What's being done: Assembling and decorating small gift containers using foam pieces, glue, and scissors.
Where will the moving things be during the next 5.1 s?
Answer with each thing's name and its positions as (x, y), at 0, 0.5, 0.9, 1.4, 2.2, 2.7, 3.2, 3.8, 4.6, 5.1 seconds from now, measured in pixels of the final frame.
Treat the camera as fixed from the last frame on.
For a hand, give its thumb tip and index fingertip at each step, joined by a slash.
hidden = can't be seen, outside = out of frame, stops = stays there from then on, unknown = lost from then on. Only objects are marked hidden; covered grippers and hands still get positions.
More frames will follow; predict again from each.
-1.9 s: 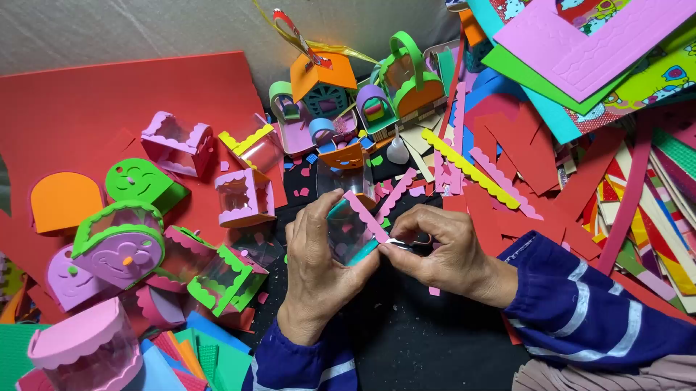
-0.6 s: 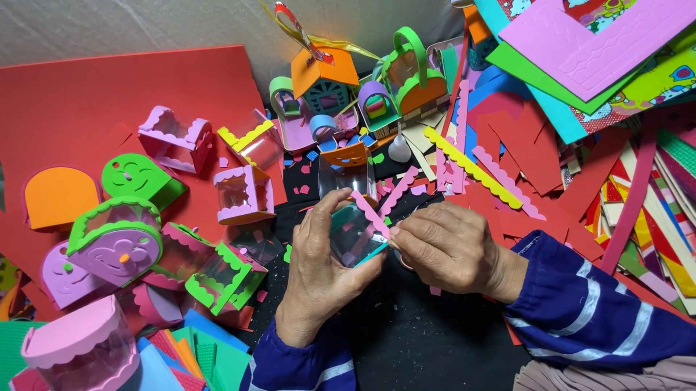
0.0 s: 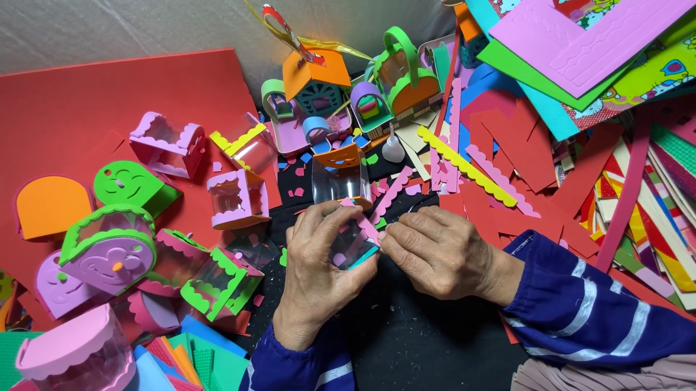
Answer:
teal foam and clear plastic container with pink trim: (351, 239) (346, 239) (352, 241) (355, 240) (365, 255) (375, 258) (367, 250) (371, 239) (368, 220) (367, 220)
left hand: (372, 254)/(361, 211) (365, 249)/(350, 207) (379, 248)/(356, 212) (382, 245)/(367, 208) (372, 265)/(373, 227) (374, 257)/(377, 256) (350, 248)/(354, 248) (368, 254)/(369, 232) (372, 240)/(376, 219) (379, 240)/(374, 234)
right hand: (391, 249)/(382, 239) (386, 265)/(380, 228) (381, 251)/(394, 246) (383, 246)/(378, 232) (387, 258)/(393, 259) (387, 264)/(394, 263) (390, 264)/(384, 245) (391, 251)/(386, 240) (390, 232)/(390, 229) (387, 237)/(386, 231)

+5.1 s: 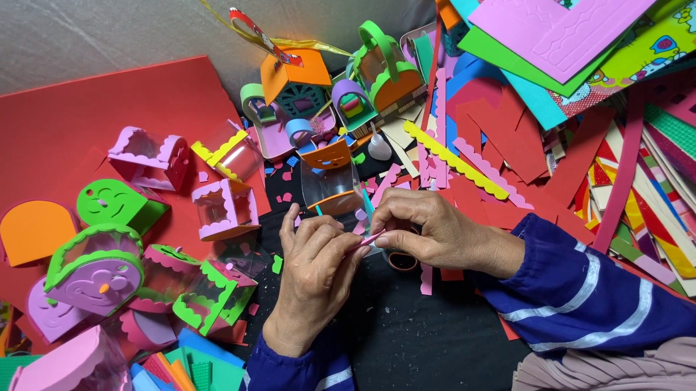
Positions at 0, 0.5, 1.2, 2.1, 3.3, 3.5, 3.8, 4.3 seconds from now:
teal foam and clear plastic container with pink trim: (352, 226) (352, 221) (350, 228) (343, 244) (326, 260) (322, 259) (321, 255) (321, 236)
left hand: (366, 246)/(360, 240) (368, 248)/(362, 241) (374, 261)/(371, 260) (371, 276)/(319, 201) (318, 249)/(318, 205) (311, 246)/(315, 205) (316, 256)/(305, 195) (337, 279)/(258, 201)
right hand: (373, 242)/(372, 235) (376, 242)/(366, 221) (381, 256)/(383, 251) (399, 266)/(372, 246) (360, 257)/(345, 240) (354, 263)/(330, 254) (347, 276)/(329, 249) (393, 195)/(382, 151)

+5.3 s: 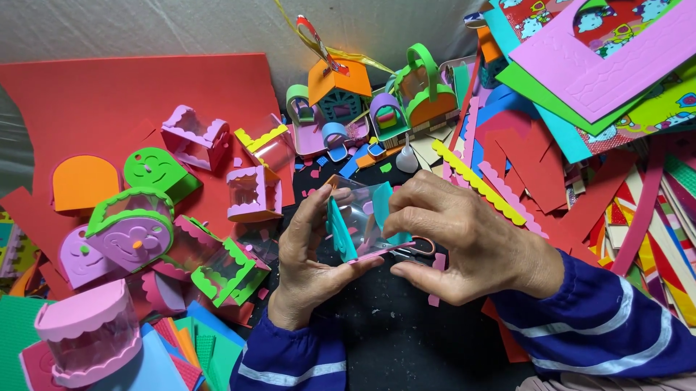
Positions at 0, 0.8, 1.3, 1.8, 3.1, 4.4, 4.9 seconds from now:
teal foam and clear plastic container with pink trim: (364, 224) (361, 226) (351, 228) (349, 231) (339, 243) (313, 272) (319, 281)
small white glue bottle: (407, 159) (407, 159) (407, 159) (407, 159) (410, 159) (385, 258) (385, 259)
left hand: (380, 262)/(330, 186) (386, 255)/(330, 191) (373, 258)/(325, 184) (391, 272)/(321, 180) (347, 257)/(341, 206) (336, 285)/(314, 240) (344, 297)/(311, 246)
right hand: (392, 266)/(390, 236) (364, 292)/(372, 244) (389, 260)/(379, 258) (379, 252)/(376, 237) (403, 165)/(397, 141) (403, 267)/(380, 258) (402, 268)/(399, 266)

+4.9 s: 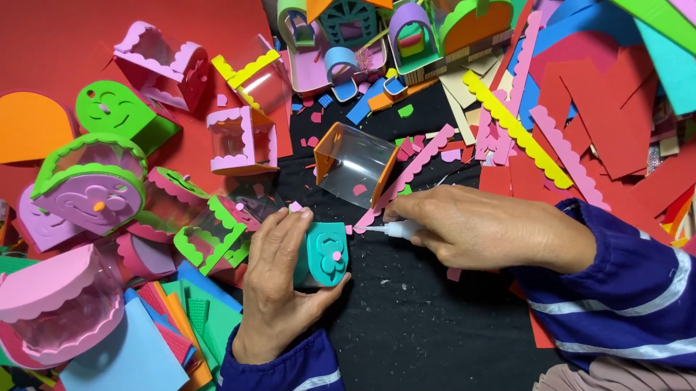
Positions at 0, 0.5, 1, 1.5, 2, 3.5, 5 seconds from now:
teal foam and clear plastic container with pink trim: (320, 255) (320, 254) (328, 251) (326, 251) (325, 252) (325, 240) (330, 260)
small white glue bottle: (400, 229) (381, 227) (370, 224) (368, 225) (370, 224) (445, 110) (445, 108)
left hand: (349, 271)/(309, 215) (350, 266)/(313, 216) (354, 266)/(316, 213) (354, 268)/(313, 215) (352, 269)/(311, 215) (292, 281)/(304, 152) (382, 283)/(274, 233)
right hand: (420, 241)/(417, 239) (409, 237)/(400, 238) (411, 246)/(390, 234) (401, 239)/(385, 230) (405, 235)/(386, 226) (423, 152)/(454, 119) (389, 235)/(379, 220)

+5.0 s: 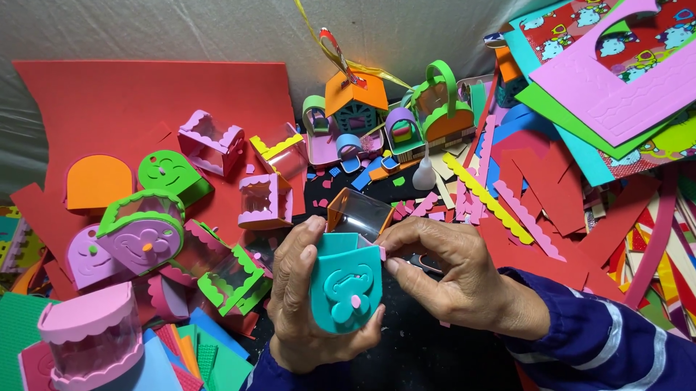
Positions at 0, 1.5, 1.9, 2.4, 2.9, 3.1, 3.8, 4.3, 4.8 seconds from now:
teal foam and clear plastic container with pink trim: (346, 280) (317, 260) (334, 253) (334, 258) (313, 246) (315, 249) (302, 246) (307, 247) (312, 249)
small white glue bottle: (424, 175) (424, 175) (424, 175) (424, 175) (422, 176) (422, 176) (410, 213) (392, 243) (389, 245)
left hand: (384, 306)/(311, 252) (265, 260)/(312, 208) (281, 279)/(313, 200) (351, 305)/(302, 220) (319, 271)/(281, 206) (318, 274)/(293, 210) (297, 240)/(287, 209) (306, 242)/(293, 208) (320, 246)/(300, 210)
right hand: (390, 263)/(382, 251) (383, 262)/(370, 259) (381, 270)/(370, 247) (385, 256)/(380, 217) (407, 196)/(412, 180) (416, 184)/(433, 144) (412, 228)/(402, 208) (435, 259)/(383, 237) (429, 265)/(379, 236)

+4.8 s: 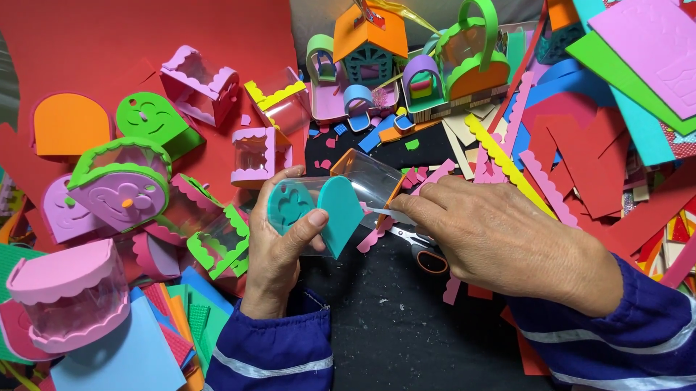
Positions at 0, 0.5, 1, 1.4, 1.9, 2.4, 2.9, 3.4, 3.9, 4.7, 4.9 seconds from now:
teal foam and clear plastic container with pink trim: (314, 215) (317, 218) (317, 218) (317, 218) (319, 218) (317, 216) (304, 207) (316, 211) (328, 175) (343, 177) (343, 177)
small white glue bottle: (402, 217) (400, 219) (398, 219) (399, 218) (401, 219) (401, 218) (440, 154) (443, 139) (473, 125) stops
left hand: (323, 213)/(302, 170) (325, 216)/(306, 171) (321, 217)/(307, 172) (322, 216)/(306, 172) (321, 215)/(308, 173) (320, 213)/(306, 173) (288, 199)/(292, 173) (340, 233)/(294, 153) (358, 202)/(296, 101) (366, 195)/(317, 106) (370, 200)/(315, 105)
right hand: (445, 242)/(391, 205) (443, 237)/(395, 208) (442, 246)/(394, 209) (444, 261)/(397, 211) (445, 260)/(396, 211) (450, 281)/(397, 212) (433, 166)/(422, 140) (436, 148)/(434, 128) (466, 142)/(469, 104) (422, 190)/(435, 110) (421, 187)/(436, 108)

